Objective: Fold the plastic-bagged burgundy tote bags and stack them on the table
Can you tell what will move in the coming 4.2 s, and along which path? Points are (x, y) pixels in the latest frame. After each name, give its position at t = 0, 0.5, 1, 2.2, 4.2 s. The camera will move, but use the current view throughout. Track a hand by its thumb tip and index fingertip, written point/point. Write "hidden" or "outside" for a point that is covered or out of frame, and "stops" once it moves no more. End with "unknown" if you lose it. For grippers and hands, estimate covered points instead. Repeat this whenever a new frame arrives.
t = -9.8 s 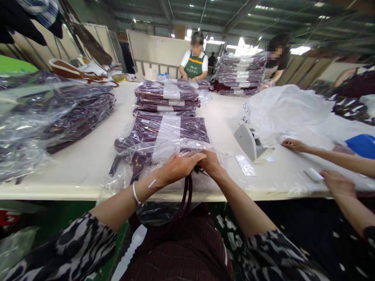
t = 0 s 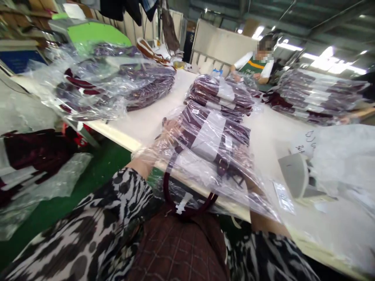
burgundy tote bag in clear plastic: hidden (207, 145) (205, 148) (202, 137) (220, 126)

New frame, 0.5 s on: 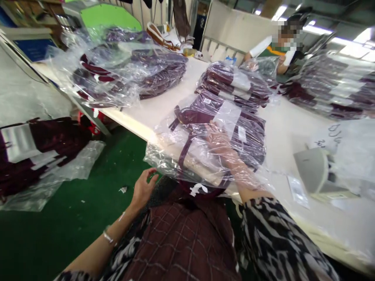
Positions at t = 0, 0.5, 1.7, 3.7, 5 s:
burgundy tote bag in clear plastic: (218, 137) (216, 139) (218, 125) (236, 116) hidden
left hand: (161, 172)/(157, 166) (178, 175)/(175, 180) (167, 122)/(170, 111) (257, 144)/(246, 143) unknown

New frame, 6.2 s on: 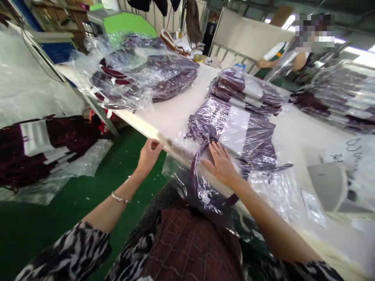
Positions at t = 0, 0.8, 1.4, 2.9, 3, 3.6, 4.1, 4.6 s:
burgundy tote bag in clear plastic: (230, 144) (225, 148) (229, 146) (240, 142) (239, 144) (226, 141) (225, 145) (226, 148)
left hand: (167, 142)/(164, 142) (153, 174)/(152, 180) (156, 157)/(161, 146) (197, 155)/(189, 149) (193, 176)/(185, 165) (192, 184)/(192, 190) (199, 194)/(198, 199) (199, 198)/(197, 207)
right hand: (204, 158)/(208, 142) (179, 174)/(183, 153) (176, 156)/(177, 161) (214, 143)/(208, 146) (207, 149)/(200, 149) (218, 138)/(221, 127) (202, 199)/(203, 195) (202, 190)/(203, 185)

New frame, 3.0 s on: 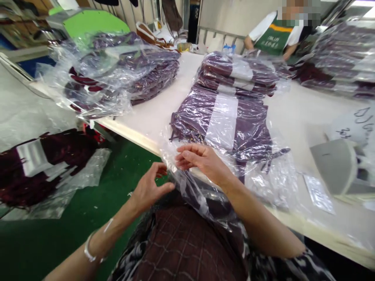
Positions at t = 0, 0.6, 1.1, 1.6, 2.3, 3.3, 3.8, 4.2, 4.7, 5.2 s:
burgundy tote bag in clear plastic: (220, 139) (213, 136) (210, 141) (212, 144) (204, 147) (209, 139) (210, 139) (212, 136) (212, 138) (219, 132)
left hand: (176, 181)/(169, 169) (177, 188)/(181, 193) (188, 197)/(189, 202) (188, 202)/(188, 210) (159, 189)/(166, 191) unknown
right hand: (183, 150)/(179, 151) (207, 132)/(209, 119) (189, 204)/(191, 198) (193, 191)/(193, 186) (173, 207)/(176, 211) (161, 168)/(167, 165) (168, 164)/(176, 164) (173, 158)/(179, 160) (184, 154)/(180, 141) (214, 142)/(212, 142)

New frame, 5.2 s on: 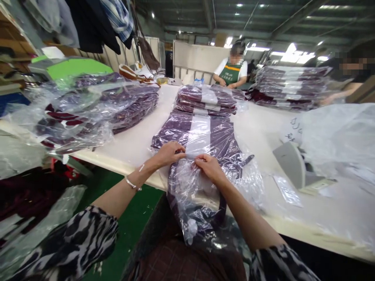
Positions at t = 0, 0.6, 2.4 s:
right hand: (195, 160)/(194, 160) (198, 156)/(195, 156) (313, 187)/(317, 189)

